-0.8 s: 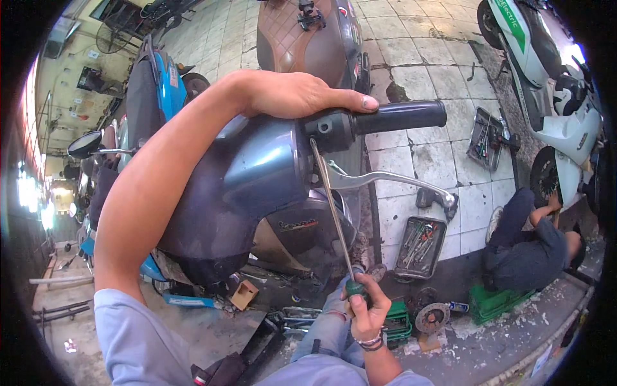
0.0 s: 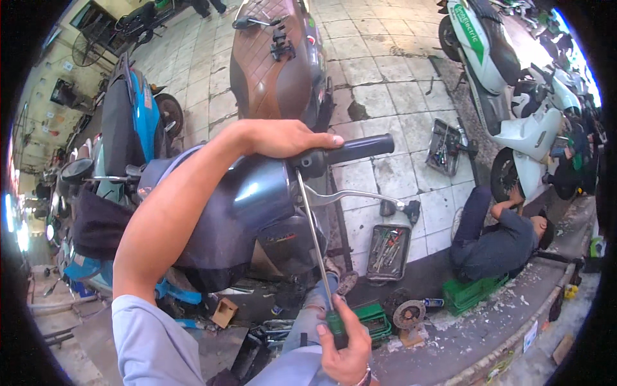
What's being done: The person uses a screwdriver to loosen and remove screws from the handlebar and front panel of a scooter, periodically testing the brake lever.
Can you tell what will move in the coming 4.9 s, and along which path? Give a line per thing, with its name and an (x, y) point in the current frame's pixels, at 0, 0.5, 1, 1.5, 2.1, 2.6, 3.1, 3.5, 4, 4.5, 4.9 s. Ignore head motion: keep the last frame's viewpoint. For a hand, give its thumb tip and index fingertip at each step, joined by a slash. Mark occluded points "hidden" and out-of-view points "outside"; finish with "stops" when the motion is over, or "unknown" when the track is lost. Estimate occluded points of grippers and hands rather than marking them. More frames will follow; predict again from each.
long green-handled screwdriver: (320, 261) (317, 261) (317, 258) (315, 267) (313, 282) (314, 265) (317, 264) (321, 263) (321, 261) (317, 258) (317, 263)
left hand: (342, 140)/(312, 160) (343, 145)/(315, 156) (342, 146)/(316, 156) (346, 150)/(316, 162) (330, 143)/(313, 161) (328, 144)/(310, 164) (330, 146)/(313, 163) (328, 144)/(311, 163) (332, 146)/(313, 160) (317, 141)/(306, 160) (316, 138)/(305, 159)
right hand: (323, 325)/(339, 297) (322, 332)/(336, 302) (320, 322)/(322, 305) (305, 334)/(310, 345) (313, 334)/(324, 340) (311, 300)/(322, 308) (315, 296)/(327, 304) (333, 301)/(324, 297) (328, 294)/(336, 272) (330, 292)/(348, 265) (326, 298)/(344, 271)

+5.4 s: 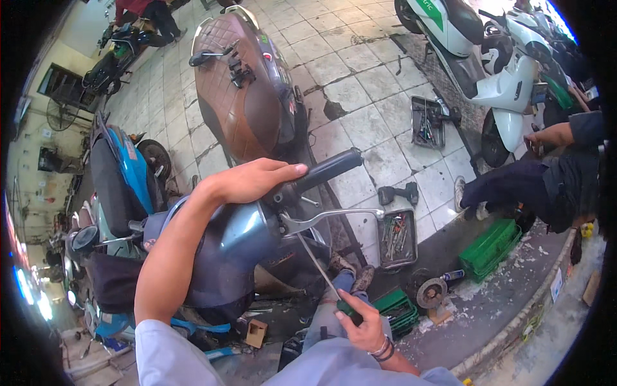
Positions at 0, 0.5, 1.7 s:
right hand: (340, 311)/(341, 288) (342, 310)/(343, 287) (352, 302)/(345, 292)

